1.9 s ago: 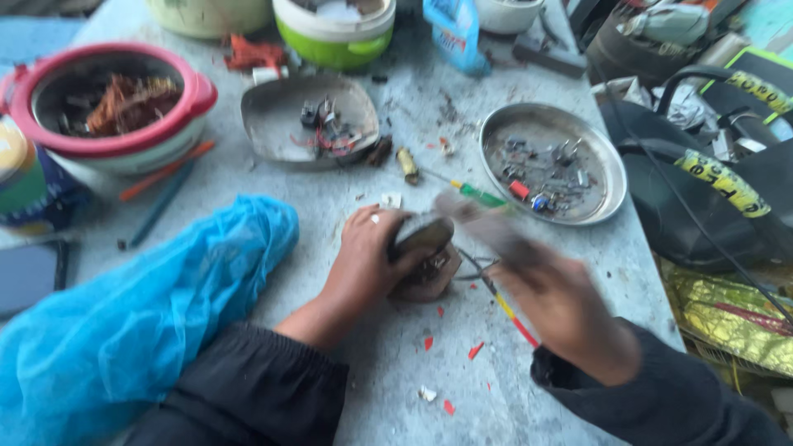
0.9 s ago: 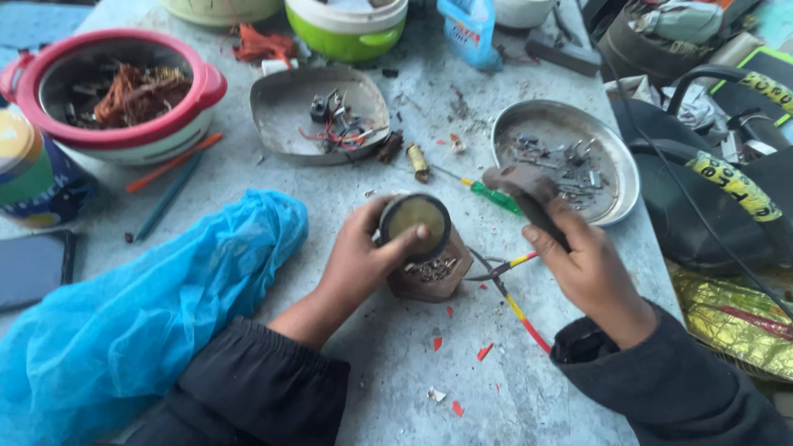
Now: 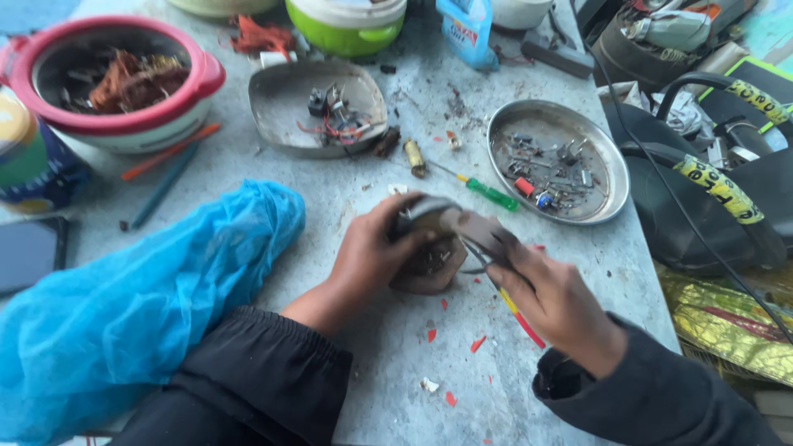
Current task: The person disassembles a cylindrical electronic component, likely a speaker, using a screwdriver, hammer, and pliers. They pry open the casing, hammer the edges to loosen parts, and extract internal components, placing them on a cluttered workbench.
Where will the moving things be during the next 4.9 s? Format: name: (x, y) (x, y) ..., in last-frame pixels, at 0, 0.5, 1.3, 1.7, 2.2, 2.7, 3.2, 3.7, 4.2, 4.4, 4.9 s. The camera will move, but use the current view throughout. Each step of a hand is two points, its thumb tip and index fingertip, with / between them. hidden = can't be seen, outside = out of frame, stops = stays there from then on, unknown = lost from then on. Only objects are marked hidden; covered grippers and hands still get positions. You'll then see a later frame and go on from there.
rusty hammer: (496, 245) (670, 230) (540, 213) (538, 217) (503, 235) (520, 234) (649, 220) (495, 228) (598, 213) (501, 223) (534, 230)
left hand: (429, 239)/(421, 199) (426, 238)/(421, 198) (418, 219)/(392, 184) (419, 219)/(393, 185) (423, 226)/(402, 194) (432, 244)/(426, 202) (427, 241)/(422, 201) (431, 242)/(422, 199) (429, 246)/(421, 205) stops
right hand: (512, 281)/(511, 264) (569, 260)/(567, 253) (528, 249)/(537, 197) (533, 252)/(548, 191) (504, 265)/(506, 221) (520, 269)/(525, 234) (561, 250)/(556, 248) (498, 277)/(495, 250) (553, 251)/(560, 216) (491, 284)/(484, 246) (525, 258)/(522, 226)

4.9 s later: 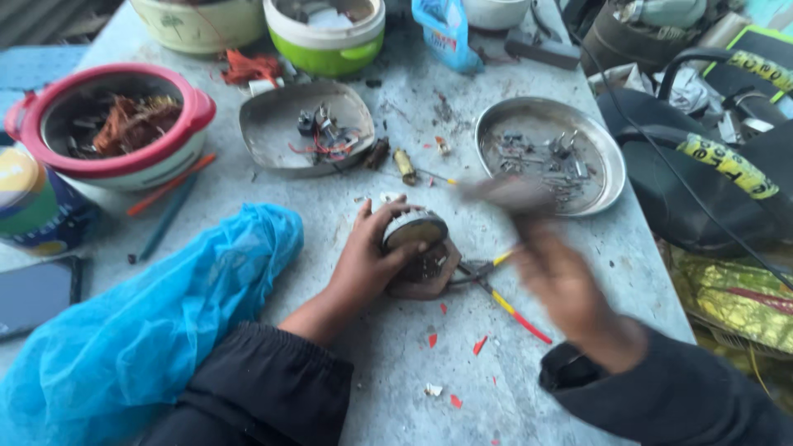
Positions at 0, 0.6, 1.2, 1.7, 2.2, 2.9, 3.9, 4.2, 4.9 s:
round black lamp housing: (415, 232) (419, 239) (403, 226) (416, 227) (347, 190) (404, 232) (409, 234) (408, 236) (398, 226)
rusty hammer: (523, 221) (547, 240) (471, 246) (575, 219) (482, 218) (491, 224) (506, 238) stops
pliers with red and yellow handles: (486, 278) (486, 278) (486, 278) (486, 278) (486, 278) (486, 278) (486, 278) (459, 274) (450, 289)
left hand: (421, 245)/(413, 208) (428, 257)/(428, 216) (426, 242)/(421, 207) (424, 245)/(413, 206) (299, 179)/(330, 148) (382, 208)/(401, 198) (417, 269)/(396, 202) (398, 221)/(389, 192) (459, 299)/(463, 258)
right hand: (516, 249)/(511, 218) (538, 278)/(520, 233) (517, 293)/(517, 278) (539, 252)/(535, 229) (482, 239)/(480, 208) (466, 189)/(462, 174) (482, 291)/(479, 257) (479, 293)/(482, 266) (488, 310)/(466, 286)

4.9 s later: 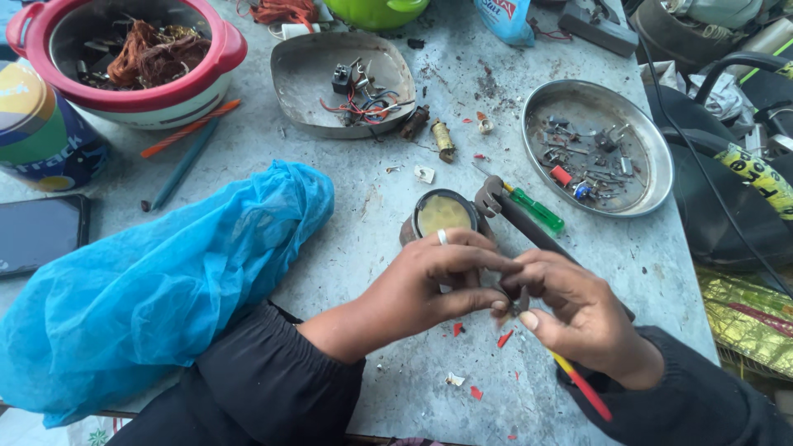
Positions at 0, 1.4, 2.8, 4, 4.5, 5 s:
round black lamp housing: (444, 218) (434, 209) (423, 224) (385, 196) (394, 203) (411, 209)
pliers with red and yellow handles: (527, 310) (523, 284) (493, 282) (476, 274) (467, 266) (483, 268)
left hand: (504, 306)/(515, 263) (452, 257)/(411, 175) (423, 217)/(424, 180) (342, 155)/(384, 146) (399, 192)/(394, 155) (429, 210)/(424, 177)
right hand: (527, 318)/(505, 289) (517, 321)/(517, 273) (483, 315)/(489, 268) (471, 302)/(471, 258) (468, 299)/(467, 260) (474, 299)/(480, 268)

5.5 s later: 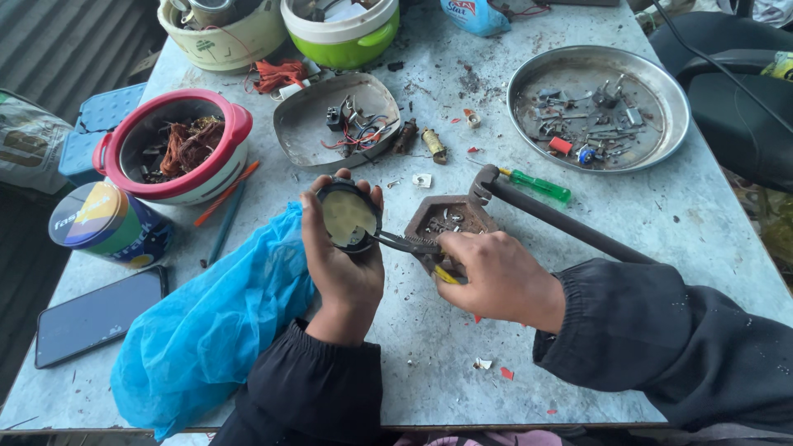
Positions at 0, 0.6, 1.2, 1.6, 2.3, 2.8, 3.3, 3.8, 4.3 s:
round black lamp housing: (347, 217) (340, 218) (316, 214) (333, 211) (319, 217) (317, 215) (335, 207) (306, 202) (301, 191)
pliers with red and yellow handles: (428, 253) (421, 252) (399, 253) (420, 265) (395, 252) (388, 247) (392, 241) (361, 233) (409, 214)
yellowish lens cover piece: hidden hidden hidden hidden hidden hidden hidden (331, 174) (371, 181)
left hand: (301, 199)/(324, 180) (284, 202)/(315, 184) (259, 206)/(294, 184) (277, 189)/(314, 168) (262, 208)/(293, 185) (260, 208)/(290, 189) (291, 185)/(317, 171) (256, 186)/(281, 178) (253, 166)/(292, 147)
right hand: (441, 281)/(440, 249) (428, 278)/(438, 254) (405, 283)/(424, 264) (430, 298)/(441, 271) (404, 275)/(419, 259) (396, 272)/(412, 255) (410, 268)/(419, 249) (366, 270)/(384, 254) (410, 244)/(433, 219)

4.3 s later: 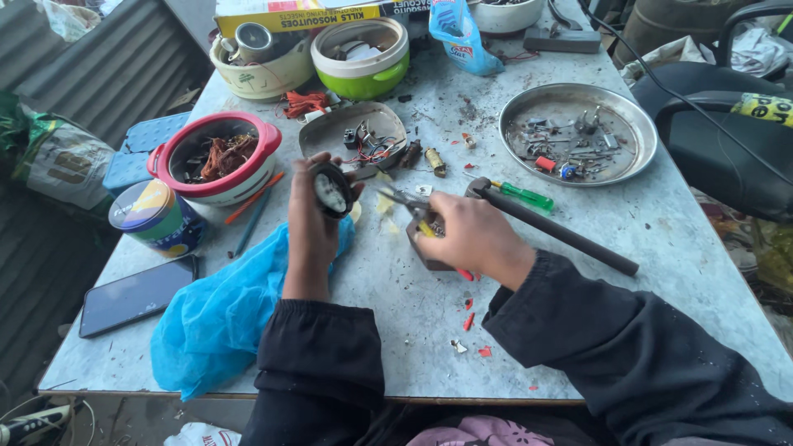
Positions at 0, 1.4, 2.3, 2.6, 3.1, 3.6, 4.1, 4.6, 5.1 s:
round black lamp housing: (331, 191) (349, 180) (368, 208) (377, 210) (383, 202) (369, 217) (370, 207) (385, 220) (390, 211)
pliers with red and yellow handles: (419, 211) (406, 210) (411, 224) (423, 214) (418, 233) (452, 202) (429, 223) (465, 245) (472, 228)
white round LED board: (330, 192) (363, 213) stops
left hand: (296, 165)/(326, 156) (304, 160)/(342, 136) (350, 167)/(393, 183) (386, 192)/(402, 187) (347, 167)/(397, 172) (315, 186)/(384, 173) (350, 205)/(355, 180) (427, 225)/(371, 194) (412, 225)/(398, 184)
right hand: (419, 234)/(439, 216) (410, 235)/(430, 211) (418, 244)/(431, 221) (430, 236)/(450, 218) (436, 260)/(442, 230) (467, 225)/(473, 188) (437, 244)/(444, 208) (446, 259)/(456, 226) (477, 247)/(473, 215)

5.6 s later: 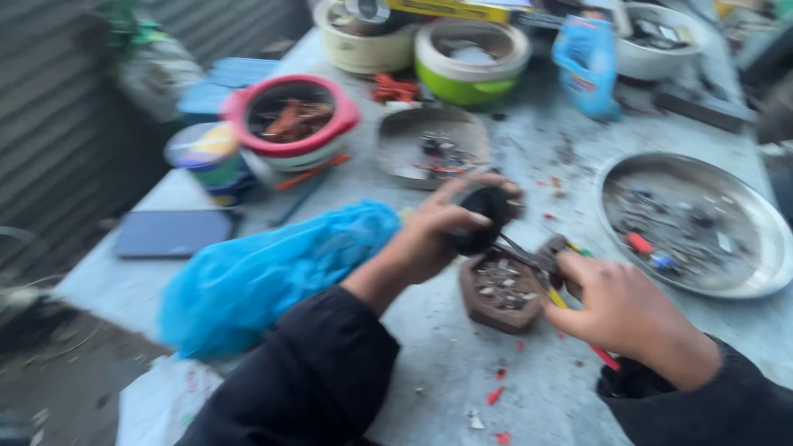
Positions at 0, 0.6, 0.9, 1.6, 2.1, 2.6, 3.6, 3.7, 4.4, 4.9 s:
round black lamp housing: (480, 218) (474, 244) (476, 243) (489, 275) (488, 255) (511, 252) (455, 221) (455, 223) (450, 226) (447, 228)
pliers with red and yellow handles: (543, 271) (524, 282) (524, 294) (548, 300) (547, 270) (551, 282) (524, 246) (520, 251) (552, 237) (534, 264)
left hand: (472, 224)/(500, 184) (478, 193)/(510, 224) (477, 197)/(509, 223) (509, 232)/(526, 264) (498, 209)/(522, 224) (533, 276)/(531, 236) (445, 207)/(453, 166) (427, 195)/(449, 166) (490, 245)/(462, 200) (472, 243)/(463, 201)
right hand: (548, 306)/(565, 274) (537, 311)/(544, 271) (534, 322)/(544, 291) (564, 316)/(554, 273) (565, 283)/(561, 237) (533, 299)/(549, 235) (534, 299)/(543, 234) (533, 300)/(542, 233) (541, 272)/(554, 228) (522, 294)/(536, 241)

